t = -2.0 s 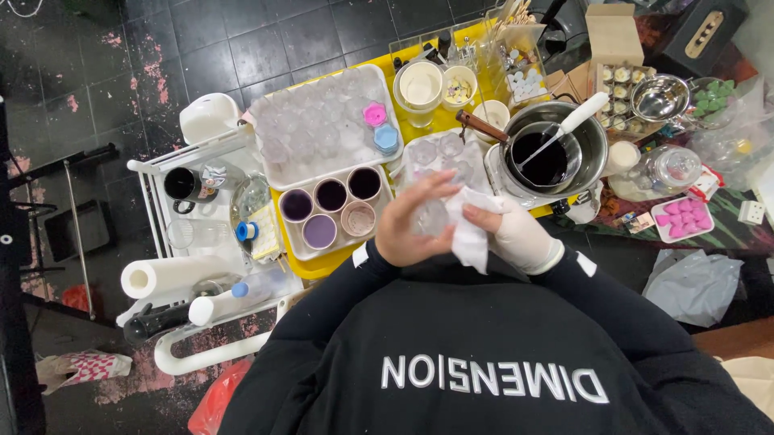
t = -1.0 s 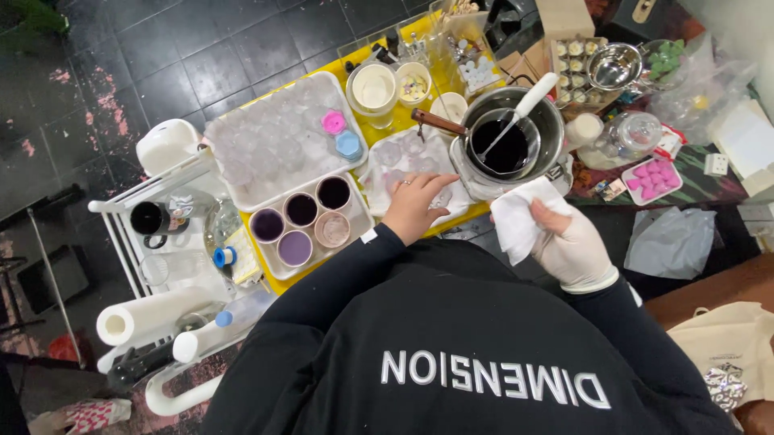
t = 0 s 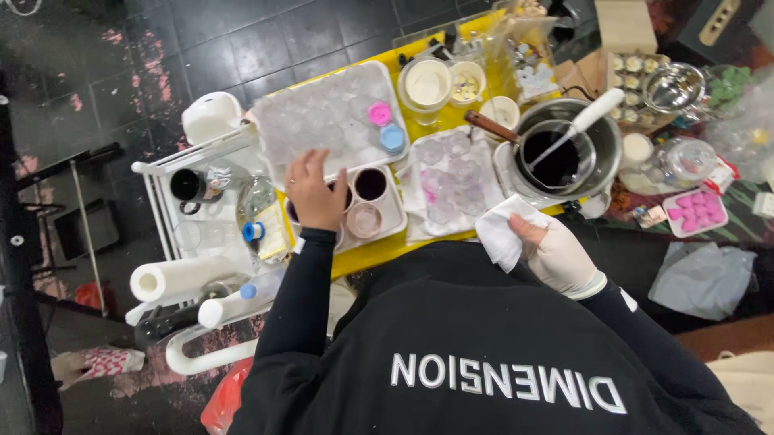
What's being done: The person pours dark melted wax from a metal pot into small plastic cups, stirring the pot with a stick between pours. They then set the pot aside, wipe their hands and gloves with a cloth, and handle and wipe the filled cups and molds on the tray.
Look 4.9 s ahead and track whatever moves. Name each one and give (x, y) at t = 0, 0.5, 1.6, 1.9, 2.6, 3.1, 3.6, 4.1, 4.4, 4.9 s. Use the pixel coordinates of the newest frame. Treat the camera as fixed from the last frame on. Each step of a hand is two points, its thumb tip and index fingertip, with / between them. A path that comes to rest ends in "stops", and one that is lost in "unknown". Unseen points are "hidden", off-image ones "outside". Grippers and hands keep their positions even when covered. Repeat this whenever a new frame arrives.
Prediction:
white cloth: (503, 232) (497, 239) (487, 233) (487, 229) stops
left hand: (347, 171)/(329, 150) (301, 101)/(287, 89) (304, 124)/(300, 125) (324, 89)/(319, 80) (347, 107)/(341, 107) (358, 84)/(350, 70) (372, 85)/(373, 78) (370, 99)/(372, 76) (377, 130)/(364, 76) (384, 162)/(367, 88)
right hand: (516, 216)/(498, 210) (506, 224)/(491, 218) (497, 218)/(482, 211) (497, 215)/(482, 209) (497, 209)/(482, 206) (498, 211)/(484, 207) (498, 210)/(483, 208) stops

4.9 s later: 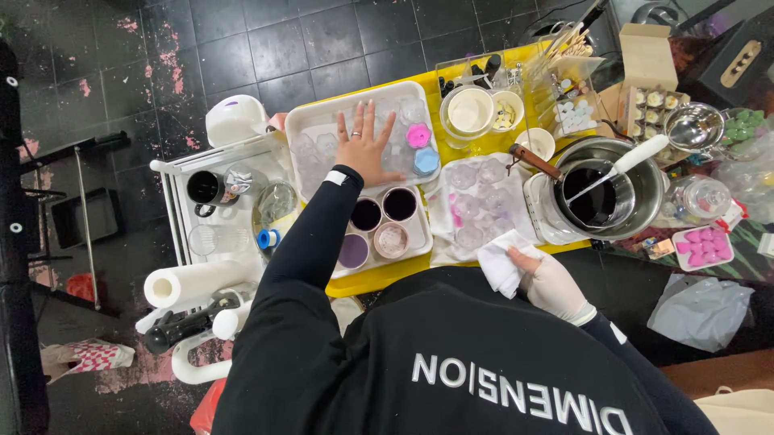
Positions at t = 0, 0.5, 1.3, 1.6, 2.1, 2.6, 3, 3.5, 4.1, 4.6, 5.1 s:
left hand: (402, 186)/(392, 112) (398, 167)/(394, 134) (379, 131)/(356, 105) (384, 138)/(370, 116) (386, 142)/(376, 121) (362, 120)/(362, 122) (342, 118)/(338, 109) (331, 135)/(339, 134) (325, 135)/(335, 132) (384, 113)/(373, 95) (379, 102)/(361, 88)

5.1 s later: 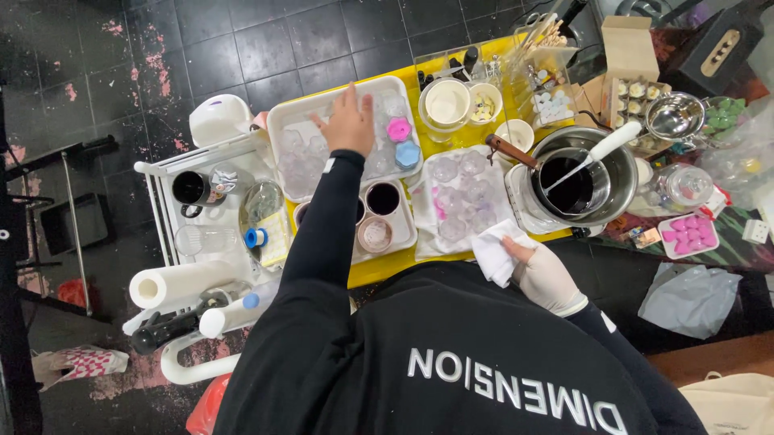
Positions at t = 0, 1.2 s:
white cloth: (496, 251) (378, 286)
left hand: (369, 98)/(351, 84) (368, 295)/(374, 290)
right hand: (506, 238)/(490, 231) (459, 246)/(450, 247)

